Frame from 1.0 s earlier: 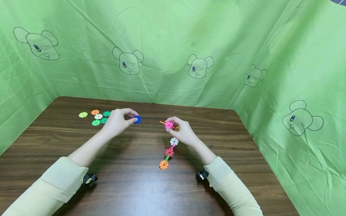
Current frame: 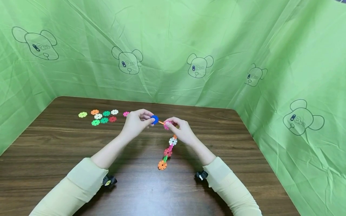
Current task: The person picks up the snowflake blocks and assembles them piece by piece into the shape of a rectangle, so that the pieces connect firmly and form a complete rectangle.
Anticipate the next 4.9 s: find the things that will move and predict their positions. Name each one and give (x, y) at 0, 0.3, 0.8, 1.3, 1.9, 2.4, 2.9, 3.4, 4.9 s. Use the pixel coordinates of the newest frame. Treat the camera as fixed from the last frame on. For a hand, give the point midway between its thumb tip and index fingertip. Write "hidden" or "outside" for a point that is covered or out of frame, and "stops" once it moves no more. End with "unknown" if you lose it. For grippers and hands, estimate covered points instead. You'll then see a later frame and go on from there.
multicolored snowflake block assembly: (172, 142) (172, 142) (173, 143) (170, 145) (164, 142) (164, 143) (165, 145) (161, 145) (160, 145)
blue snowflake block: (155, 120) (156, 121) (158, 122) (157, 122) (174, 117) (177, 121) (178, 124) (176, 125) (174, 124)
light green snowflake block: (96, 122) (96, 122) (96, 122) (96, 122) (96, 122) (97, 122) (97, 122) (96, 122) (103, 115)
left hand: (153, 118) (154, 119) (157, 120) (156, 119) (132, 113) (108, 115) (95, 121) (93, 122) (102, 114)
right hand: (164, 124) (163, 125) (163, 127) (161, 127) (172, 125) (175, 129) (176, 129) (173, 131) (173, 126)

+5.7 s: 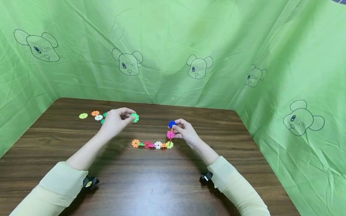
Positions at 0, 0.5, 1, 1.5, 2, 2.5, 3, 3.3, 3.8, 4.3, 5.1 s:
light green snowflake block: (135, 118) (151, 121) (160, 124) (162, 125) (162, 128) (162, 128) (162, 127) (166, 126) stops
left hand: (133, 116) (149, 120) (159, 122) (161, 123) (161, 125) (162, 125) (159, 123) (152, 122) (139, 114) (129, 114) (126, 118)

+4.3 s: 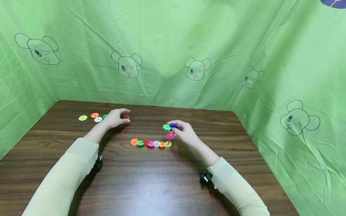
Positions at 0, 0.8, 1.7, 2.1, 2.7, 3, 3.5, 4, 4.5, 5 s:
pink snowflake block: (126, 116) (126, 120) (122, 121) (127, 119) (141, 121) (148, 123) (155, 127) (157, 128) stops
left hand: (128, 116) (126, 120) (122, 121) (126, 119) (140, 121) (147, 124) (153, 128) (155, 129) stops
right hand: (169, 127) (167, 127) (164, 128) (164, 129) stops

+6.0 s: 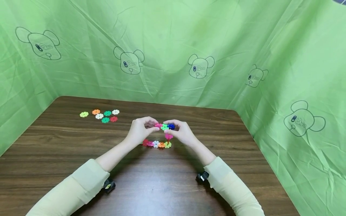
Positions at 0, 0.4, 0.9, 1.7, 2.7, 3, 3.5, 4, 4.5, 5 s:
light green snowflake block: (164, 127) (167, 126) (170, 127) stops
teal green snowflake block: (105, 121) (105, 121) (105, 121) (105, 121) (106, 120) (111, 119) (125, 118) (138, 120) (151, 123) (156, 128)
left hand: (157, 127) (145, 123) (126, 120) (103, 120) (104, 120) (110, 118) (125, 117) (138, 118) (150, 121) (155, 126)

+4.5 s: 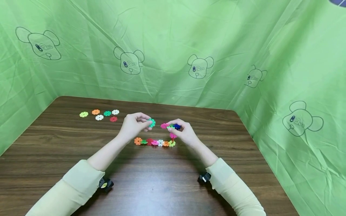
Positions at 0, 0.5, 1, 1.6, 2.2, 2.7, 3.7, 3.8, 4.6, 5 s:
teal green snowflake block: (151, 123) (156, 128) (158, 129) (158, 130) (157, 128) (158, 128) stops
left hand: (150, 121) (155, 126) (156, 126) (157, 127) (154, 124) (141, 119) (112, 120) (112, 120) (111, 122) (115, 122)

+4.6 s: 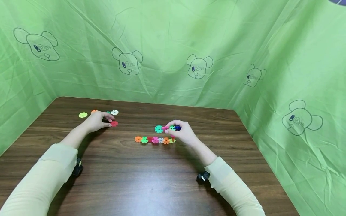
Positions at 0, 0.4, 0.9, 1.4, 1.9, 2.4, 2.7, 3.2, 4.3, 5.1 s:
red snowflake block: (114, 124) (116, 124) (116, 126) (116, 128) (116, 130) (116, 127) (120, 121) (134, 120) (156, 128) (159, 128)
left hand: (110, 123) (114, 123) (113, 126) (112, 129) (113, 130) (114, 128) (118, 122) (133, 120) (154, 128) (158, 128)

